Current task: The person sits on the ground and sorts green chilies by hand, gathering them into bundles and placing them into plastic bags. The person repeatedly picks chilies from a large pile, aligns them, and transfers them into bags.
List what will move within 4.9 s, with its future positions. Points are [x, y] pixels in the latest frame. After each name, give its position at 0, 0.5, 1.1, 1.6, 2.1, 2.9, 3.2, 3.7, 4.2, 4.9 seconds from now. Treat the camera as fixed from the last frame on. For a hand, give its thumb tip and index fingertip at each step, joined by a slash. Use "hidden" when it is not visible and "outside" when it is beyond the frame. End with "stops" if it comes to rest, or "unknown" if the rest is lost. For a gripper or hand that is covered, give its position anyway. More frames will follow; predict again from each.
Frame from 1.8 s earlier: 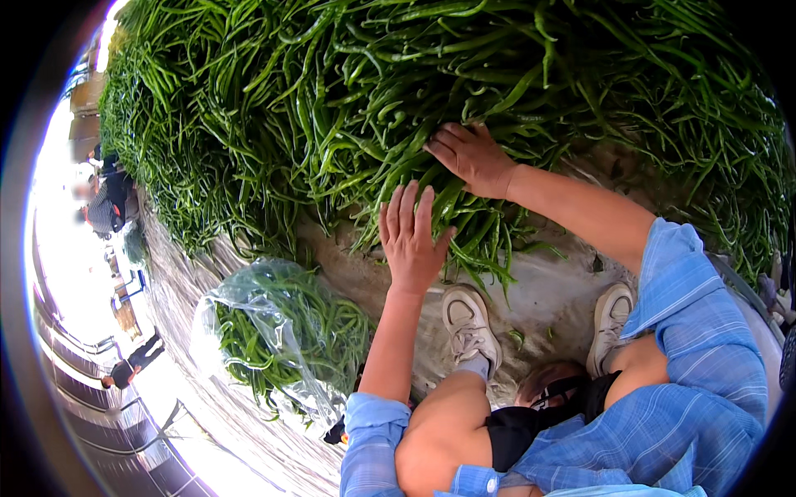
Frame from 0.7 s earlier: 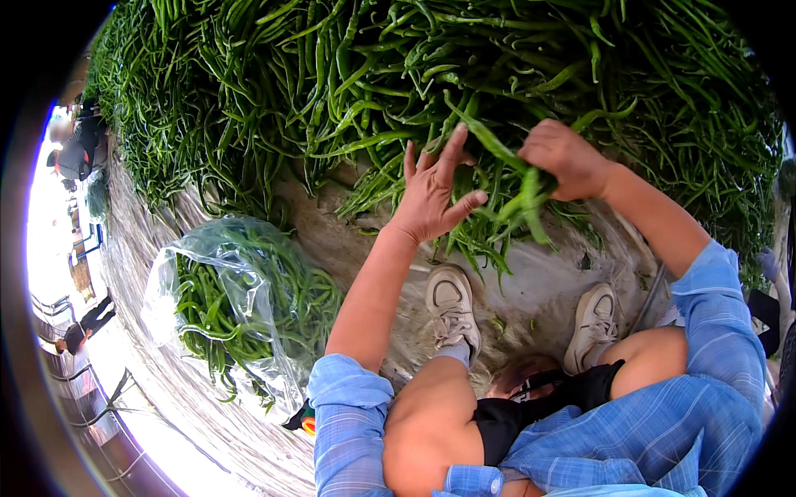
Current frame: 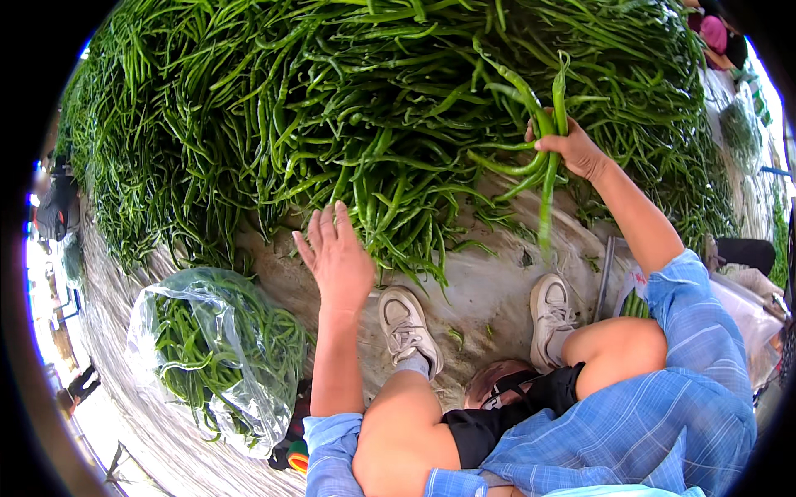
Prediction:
bunch of green chilies: [545, 134] [511, 178] [495, 156] [531, 150] [544, 178] [506, 214] [489, 212] [481, 216] [469, 222] [454, 252]
left hand: [359, 241]/[336, 207] [475, 212]/[478, 155] [388, 150]/[401, 146] [369, 158]/[402, 155] [392, 183]/[397, 174] [435, 174]/[449, 191] [428, 168]/[452, 178] [395, 172]/[429, 162] [432, 185]/[455, 175] [429, 205]/[435, 201]
right hand: [539, 147]/[530, 123] [502, 197]/[486, 158] [488, 155]/[479, 138] [515, 163]/[503, 139] [542, 146]/[526, 146] [531, 180]/[510, 166] [499, 192]/[482, 182] [496, 190]/[480, 164] [473, 196]/[454, 187] [506, 162]/[492, 161]

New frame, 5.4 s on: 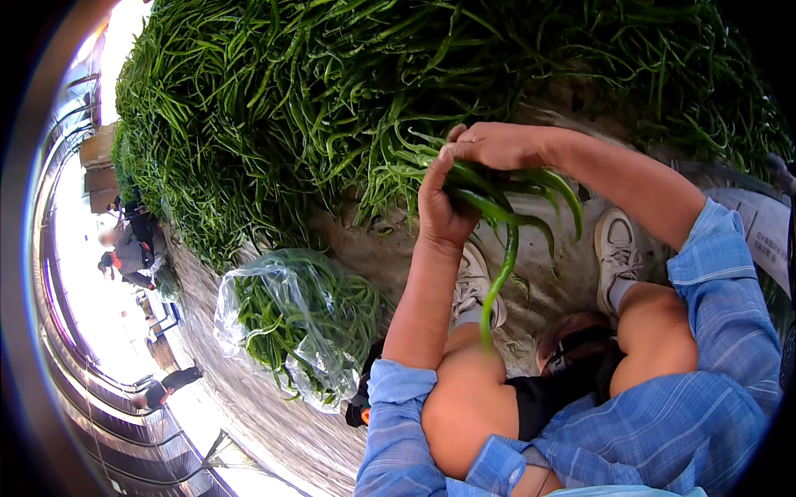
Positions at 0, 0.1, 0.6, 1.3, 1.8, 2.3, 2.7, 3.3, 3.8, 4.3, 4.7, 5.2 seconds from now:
bunch of green chilies: [475, 186] [472, 187] [423, 171] [421, 199] [413, 186] [401, 193] [368, 216] [375, 245] [384, 254] [381, 267] [387, 251] [377, 260]
long green chili: hidden hidden hidden hidden hidden hidden hidden [401, 124] [371, 242] hidden hidden hidden
left hand: [439, 149]/[461, 142] [432, 152]/[451, 142] [352, 165]/[370, 159] [344, 172]/[353, 170] [357, 171]/[385, 144] [391, 166]/[387, 159] [359, 209]/[359, 183] [362, 223]/[370, 226] [382, 238]/[382, 222] [363, 254]/[370, 247] [381, 242]/[386, 231] [376, 255]/[377, 245]
right hand: [443, 145]/[452, 167] [447, 150]/[455, 160] [467, 165]/[462, 195] [494, 186]/[455, 163] [438, 198]/[435, 156] [459, 225]/[444, 197] [424, 252]/[414, 222] [430, 127]/[438, 116] [416, 243]/[386, 237] [447, 112]/[431, 113] [430, 222]/[428, 215] [402, 134]/[390, 142]

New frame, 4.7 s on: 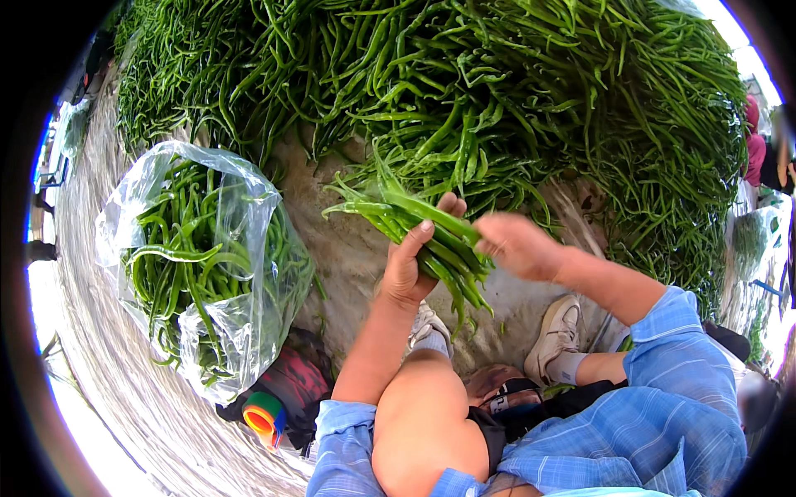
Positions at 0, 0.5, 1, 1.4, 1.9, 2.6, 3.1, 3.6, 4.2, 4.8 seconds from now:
bunch of green chilies: [423, 236] [403, 239] [407, 227] [404, 220] [408, 218] [410, 222] [416, 215] [416, 227] [388, 244] [391, 232]
long green chili: hidden [453, 159] [443, 106] [403, 191] hidden hidden hidden hidden hidden hidden
left hand: [427, 224]/[431, 214] [411, 234]/[407, 223] [412, 208]/[413, 195] [401, 203]/[422, 191] [424, 212]/[420, 193] [416, 208]/[425, 196] [434, 222]/[427, 200] [431, 215]/[429, 200] [397, 231]/[396, 225] [410, 226]/[400, 212]
right hand: [486, 233]/[483, 224] [471, 133]/[457, 131] [454, 133]/[463, 118] [438, 203]/[429, 186] [442, 216]/[432, 207] [441, 207]/[429, 197] [439, 210]/[440, 210] [452, 197]/[456, 178] [499, 156]/[489, 150] [457, 90]/[449, 75]

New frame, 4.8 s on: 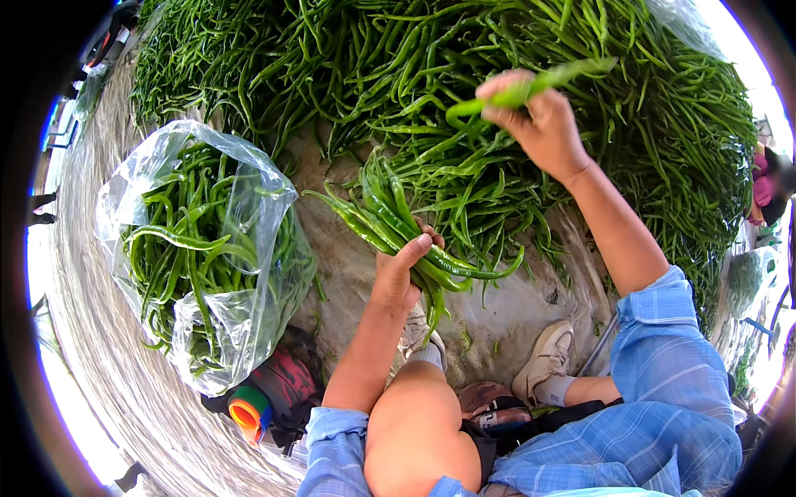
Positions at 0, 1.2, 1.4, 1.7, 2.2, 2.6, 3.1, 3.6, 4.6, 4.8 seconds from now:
bunch of green chilies: [404, 242] [389, 227] [398, 219] [398, 224] [395, 247] [394, 256] [406, 252] [472, 243] [589, 453] [584, 457]
small handful of green chilies: hidden hidden hidden hidden hidden [478, 155] [542, 114] [495, 212] hidden hidden
left hand: [425, 239]/[415, 224] [398, 211]/[399, 200] [400, 207]/[405, 198] [395, 217]/[410, 200] [397, 240]/[404, 221] [394, 250]/[392, 228] [411, 243]/[415, 228] [474, 208]/[483, 189] outside/[661, 389] outside/[666, 391]
right hand: [490, 112]/[485, 97] [425, 160]/[420, 154] [411, 188]/[404, 178] [402, 197]/[393, 183] [433, 215]/[417, 203] [491, 170]/[477, 157] [494, 67]/[507, 72] [439, 166]/[463, 165] [631, 470]/[660, 409] [632, 450]/[670, 398]

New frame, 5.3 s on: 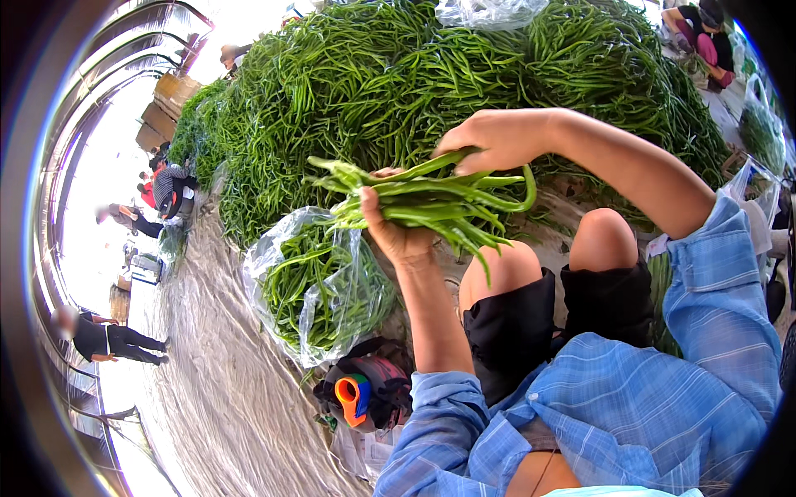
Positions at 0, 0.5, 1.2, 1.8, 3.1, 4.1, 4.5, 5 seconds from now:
bunch of green chilies: [417, 201] [407, 224] [403, 230] [400, 233] [416, 259] [348, 353] [341, 422] [338, 407]
long green chili: [423, 168] [412, 184] [402, 183] [400, 182] [381, 228] [386, 155] [262, 261] [293, 261]
left hand: [366, 190]/[383, 172] [344, 224]/[359, 205] [347, 232]/[360, 218] [345, 237]/[357, 222] [373, 272]/[378, 255] [316, 368]/[315, 352] [319, 446]/[314, 433] [317, 429]/[311, 417]
right hand: [457, 168]/[434, 157] [453, 162]/[459, 176] [438, 150]/[440, 164] [447, 151]/[445, 156] [408, 220]/[395, 203] [395, 105]/[398, 108] [275, 209]/[277, 209] [312, 244]/[316, 238]

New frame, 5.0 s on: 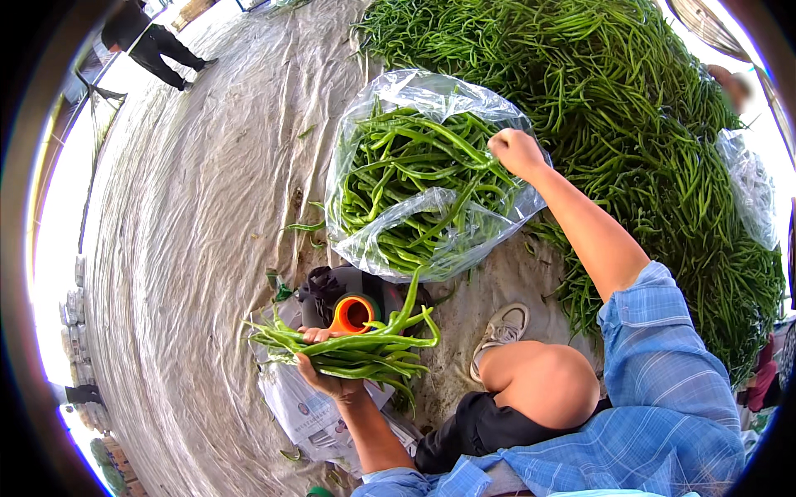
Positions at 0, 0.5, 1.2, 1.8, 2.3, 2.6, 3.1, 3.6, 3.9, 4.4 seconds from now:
bunch of green chilies: [348, 352] [374, 348] [379, 349] [379, 349] [375, 352] [367, 350] [432, 315] [605, 281] [647, 259] [709, 306]
left hand: [301, 357]/[300, 330] [327, 349]/[329, 320] [337, 345]/[340, 318] [338, 347]/[340, 318] [333, 348]/[337, 318] [320, 350]/[325, 321] [369, 301]/[388, 276] [589, 238]/[604, 234] [637, 227]/[650, 221] [724, 271]/[725, 275]
right hand: [487, 148]/[493, 146] [479, 141]/[479, 138] [475, 142]/[473, 147] [466, 216]/[447, 208] [431, 171]/[434, 152] [461, 230]/[457, 223] [555, 264]/[542, 257] [685, 247]/[664, 237] [674, 273]/[661, 249] [728, 327]/[721, 306]

